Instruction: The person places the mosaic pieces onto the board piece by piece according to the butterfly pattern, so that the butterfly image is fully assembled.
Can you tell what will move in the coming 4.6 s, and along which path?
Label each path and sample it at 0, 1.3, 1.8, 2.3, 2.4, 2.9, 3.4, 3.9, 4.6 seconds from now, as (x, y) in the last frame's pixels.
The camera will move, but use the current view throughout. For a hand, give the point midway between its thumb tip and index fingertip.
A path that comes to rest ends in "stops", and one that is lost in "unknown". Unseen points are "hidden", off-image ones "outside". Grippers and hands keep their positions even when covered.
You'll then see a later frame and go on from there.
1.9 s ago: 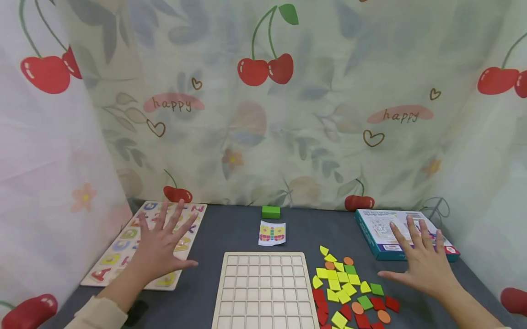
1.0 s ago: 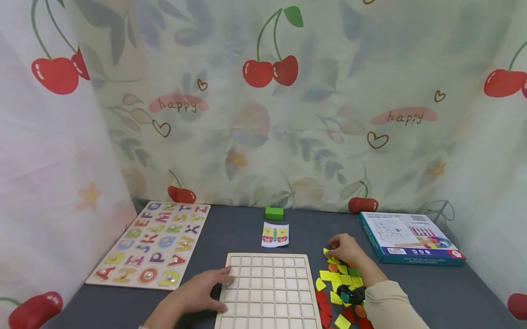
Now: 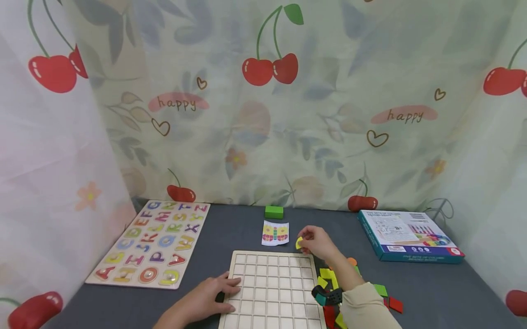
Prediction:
yellow quarter-circle tile: (299, 243) (239, 269) stops
yellow square tile: (325, 273) (325, 273) (325, 273) (325, 273) (325, 273) (325, 273) (325, 273) (322, 266) (266, 262)
right hand: (297, 237) (240, 263) (247, 262) (282, 259) (289, 258) (319, 258) (323, 270) (320, 260) (267, 254)

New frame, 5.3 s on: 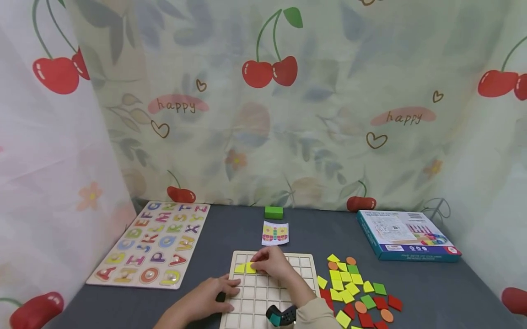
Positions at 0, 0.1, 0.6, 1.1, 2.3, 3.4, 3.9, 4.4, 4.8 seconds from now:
yellow quarter-circle tile: (333, 259) (333, 259) (333, 259) hidden (332, 258) (297, 262) (270, 267) (261, 268) (261, 270)
right hand: (252, 260) (252, 260) (257, 258) (292, 251) (331, 255) (296, 253) (268, 258) (258, 260) (258, 263)

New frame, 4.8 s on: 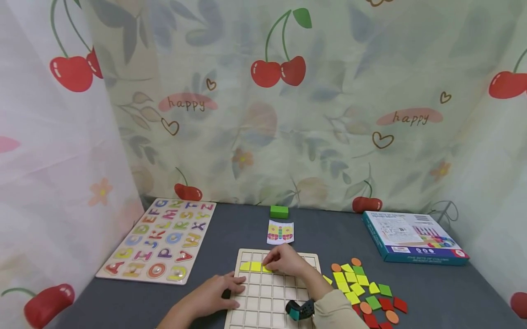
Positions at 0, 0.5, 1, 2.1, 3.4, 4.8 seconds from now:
orange round tile: (356, 261) (356, 261) (356, 261) (355, 262) (308, 255) (282, 268)
right hand: (264, 262) (277, 260) (310, 252) (351, 257) (307, 248) (281, 262)

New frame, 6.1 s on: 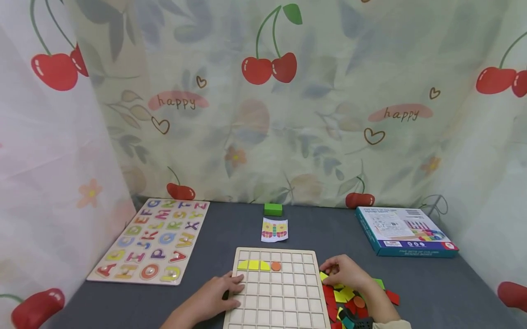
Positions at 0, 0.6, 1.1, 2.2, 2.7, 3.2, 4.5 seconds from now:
yellow quarter-circle tile: (324, 276) (324, 272) (299, 263) (288, 268) stops
right hand: (318, 274) (319, 263) (298, 254) (286, 261) (300, 257) (327, 261) (331, 270)

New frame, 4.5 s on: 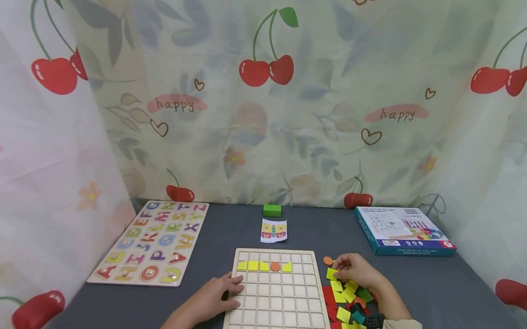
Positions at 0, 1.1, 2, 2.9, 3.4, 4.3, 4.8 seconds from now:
yellow square tile: (332, 274) (298, 267) stops
yellow quarter-circle tile: (339, 263) (339, 263) (339, 263) (338, 262) (332, 258) (310, 267) (308, 268)
right hand: (330, 270) (296, 260) (335, 254) (336, 259) (327, 252) (304, 259) (303, 262)

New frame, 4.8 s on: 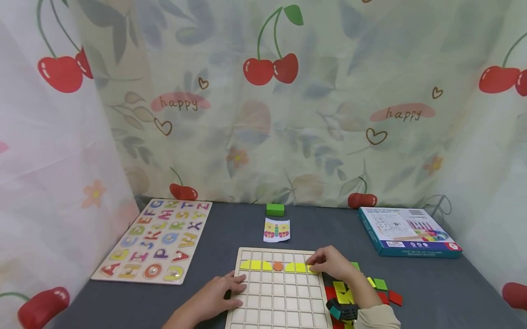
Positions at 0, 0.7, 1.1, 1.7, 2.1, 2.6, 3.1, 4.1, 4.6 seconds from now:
yellow square tile: (339, 286) (339, 286) (339, 286) (342, 285) (332, 274) (314, 277) stops
right hand: (306, 262) (322, 261) (333, 280) (337, 280) (328, 267) (310, 269) (311, 272) (338, 264) (326, 256)

